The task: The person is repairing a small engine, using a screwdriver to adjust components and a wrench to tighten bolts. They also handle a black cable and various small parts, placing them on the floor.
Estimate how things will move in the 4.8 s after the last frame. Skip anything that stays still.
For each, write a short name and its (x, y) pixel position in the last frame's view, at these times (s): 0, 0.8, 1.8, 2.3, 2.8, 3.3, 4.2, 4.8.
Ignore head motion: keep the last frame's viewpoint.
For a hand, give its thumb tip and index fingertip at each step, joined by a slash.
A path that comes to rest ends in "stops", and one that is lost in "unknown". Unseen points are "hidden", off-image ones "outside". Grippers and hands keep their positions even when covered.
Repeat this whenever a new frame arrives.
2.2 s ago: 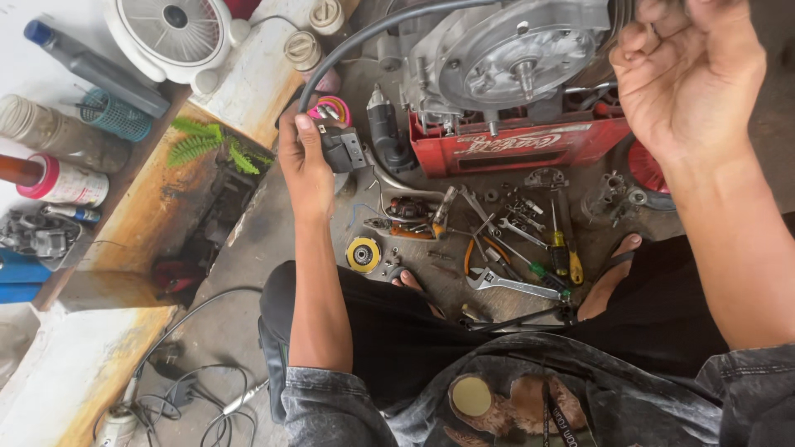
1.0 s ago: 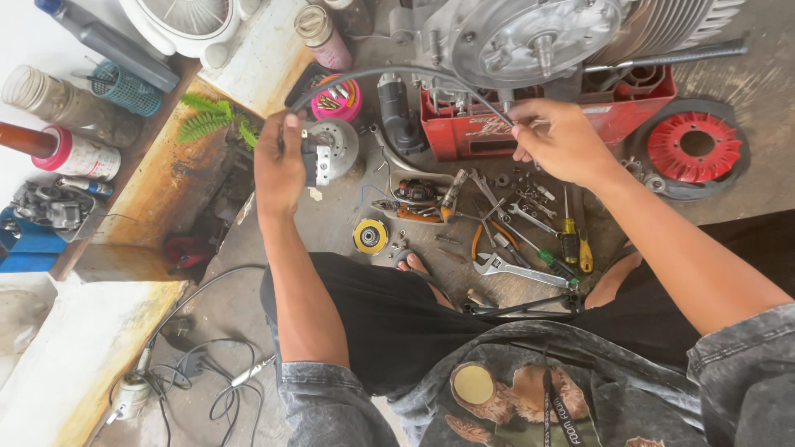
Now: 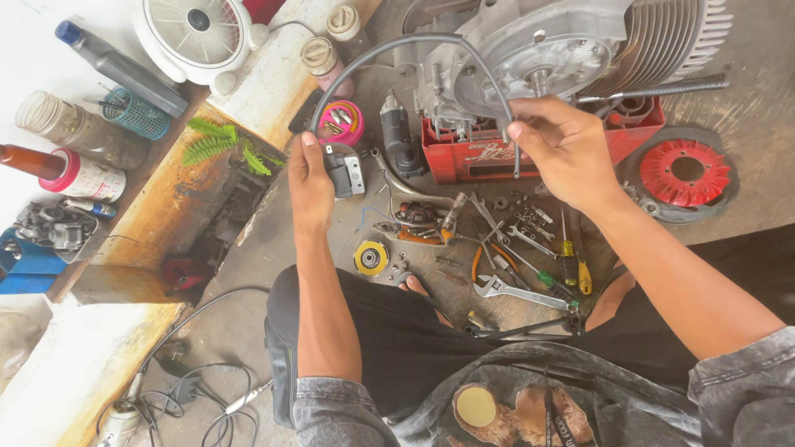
ignition coil with black cable: (340, 174) (318, 85) (306, 260) (313, 253) (319, 251) (333, 246) (373, 239) (373, 239)
left hand: (306, 134)/(334, 132) (334, 99)/(303, 60) (316, 263)/(304, 253) (326, 255)/(313, 250) (328, 253)/(315, 248) (336, 249)/(325, 243) (274, 197)/(277, 189) (482, 145)/(488, 157)
right hand: (518, 125)/(511, 105) (564, 43)/(563, 17) (425, 187)/(419, 187) (370, 213)/(389, 202) (381, 208)/(387, 205) (394, 204)/(399, 200) (544, 208)/(535, 206) (610, 183)/(596, 175)

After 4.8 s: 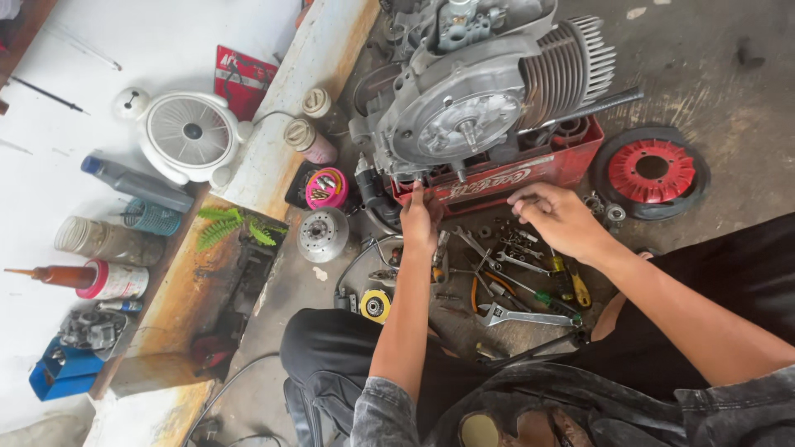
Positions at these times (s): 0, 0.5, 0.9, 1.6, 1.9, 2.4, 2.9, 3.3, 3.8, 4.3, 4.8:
left hand: (418, 186)/(427, 196) (410, 177)/(417, 186) (407, 180)/(416, 185) (403, 184)/(414, 191) (401, 182)/(414, 187) (415, 167)/(404, 170) (414, 170)/(407, 172) (420, 178)/(411, 184) (422, 183)/(410, 189) (426, 185)/(409, 190) (424, 175)/(431, 186)
right hand: (522, 206)/(511, 199) (510, 215)/(500, 210) (503, 220)/(495, 215) (498, 223)/(490, 219) stops

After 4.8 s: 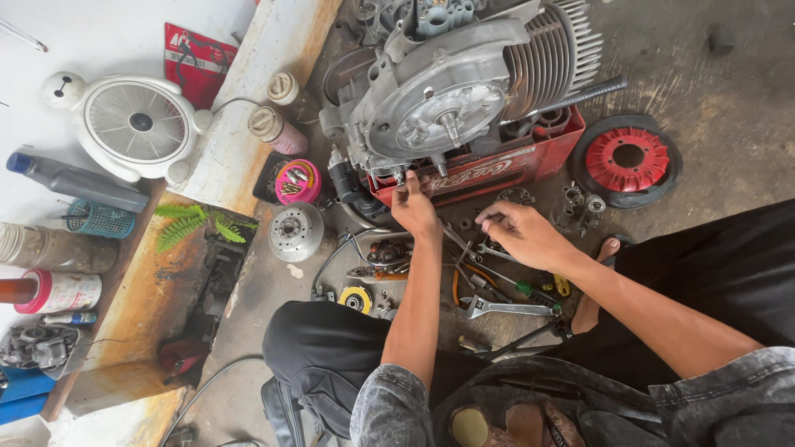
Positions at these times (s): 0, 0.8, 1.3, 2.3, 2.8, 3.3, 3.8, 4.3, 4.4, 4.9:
left hand: (411, 172)/(418, 184) (408, 186)/(415, 182) (447, 201)/(452, 203) (411, 212)/(418, 201) (410, 203)/(417, 193) (403, 201)/(412, 189) (399, 199)/(408, 188) stops
right hand: (488, 224)/(479, 221) (484, 224)/(475, 221) (495, 211)/(489, 206) (499, 208)/(492, 207) (499, 207)/(493, 206) (498, 207)/(492, 206) (502, 203)/(494, 202) (502, 203)/(495, 203) (501, 203)/(494, 202) (506, 231)/(505, 228)

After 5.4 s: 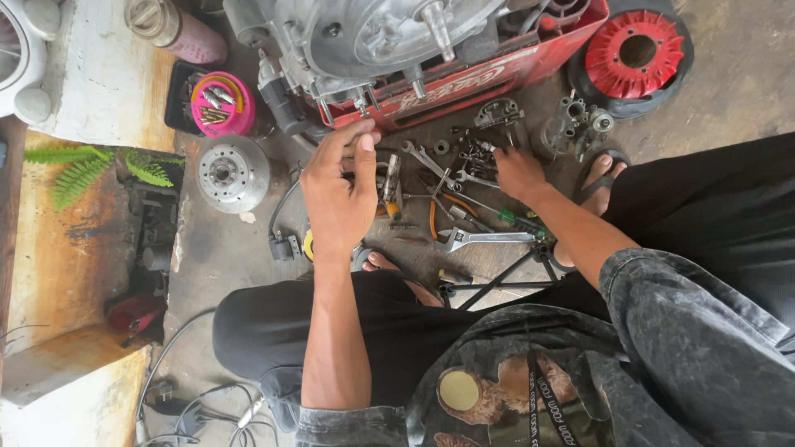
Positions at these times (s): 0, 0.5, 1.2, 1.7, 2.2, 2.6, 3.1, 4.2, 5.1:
left hand: (362, 136)/(372, 118) (364, 138)/(374, 121) (371, 137)/(379, 121) (384, 141)/(391, 126) (381, 138)/(391, 123) (376, 135)/(386, 118) stops
right hand: (498, 175)/(500, 155) (487, 165)/(493, 151) (471, 161)/(475, 154) (491, 141)/(491, 136) (492, 150)/(493, 145) (493, 146)/(492, 141) (496, 149)/(493, 142) (498, 145)/(498, 139) (495, 144)/(492, 137)

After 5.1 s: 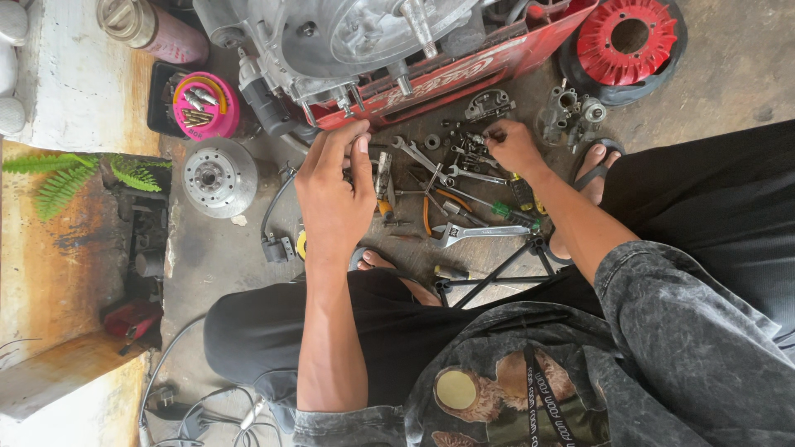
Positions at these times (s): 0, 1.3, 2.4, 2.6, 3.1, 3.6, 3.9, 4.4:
short metal socket: hidden hidden hidden hidden hidden hidden (460, 136) (431, 146)
left hand: (356, 140)/(367, 121) (353, 139)/(362, 122) (350, 141)/(361, 124) (350, 140)/(360, 123) (351, 140)/(362, 124) (349, 138)/(360, 121) (326, 148)/(332, 130) (287, 177)/(293, 159)
right hand: (488, 139)/(484, 131) (482, 145)/(489, 141) (489, 141)/(486, 137) (489, 142)/(484, 137) (492, 142)/(485, 139) (493, 141)/(490, 129) (457, 143)/(455, 127) (432, 154)/(431, 134)

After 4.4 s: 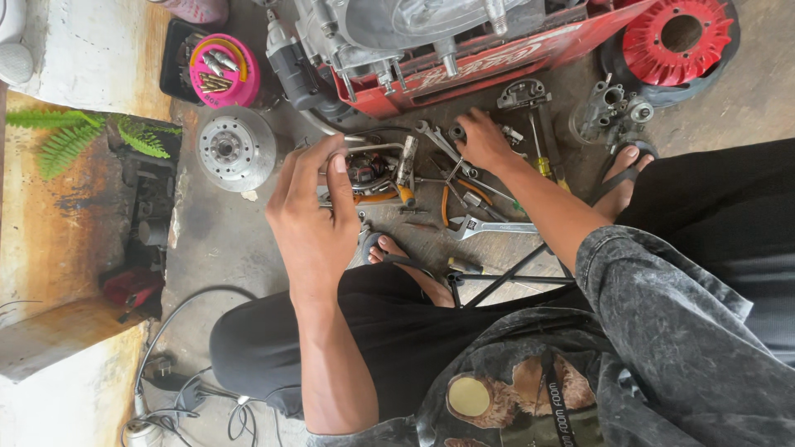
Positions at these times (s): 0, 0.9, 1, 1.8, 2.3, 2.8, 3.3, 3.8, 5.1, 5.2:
short metal socket: (457, 133) (461, 131) (443, 150) (427, 171) (408, 161) (418, 166) (429, 189) (435, 190) (451, 184) (448, 184)
metal socket driver bar: (476, 202) (476, 202) (476, 202) (476, 202) (476, 193) (476, 185) (530, 151) (508, 167) (521, 164) (520, 164)
left hand: (333, 155)/(340, 135) (379, 157)/(376, 147) (401, 152)/(388, 189) (422, 175)/(427, 145) (402, 167)/(399, 143) (415, 169)/(412, 145) (443, 192)/(440, 164) (456, 194)/(446, 161) (424, 184)/(464, 209) (443, 199)/(455, 169)
right hand: (458, 142)/(458, 121) (456, 151)/(447, 129) (451, 164)/(437, 138) (442, 195)/(418, 151) (464, 214)/(464, 190) (476, 221)/(471, 198) (559, 157)/(554, 139) (543, 176)/(533, 150) (544, 175)/(522, 165) (542, 173)/(523, 163)

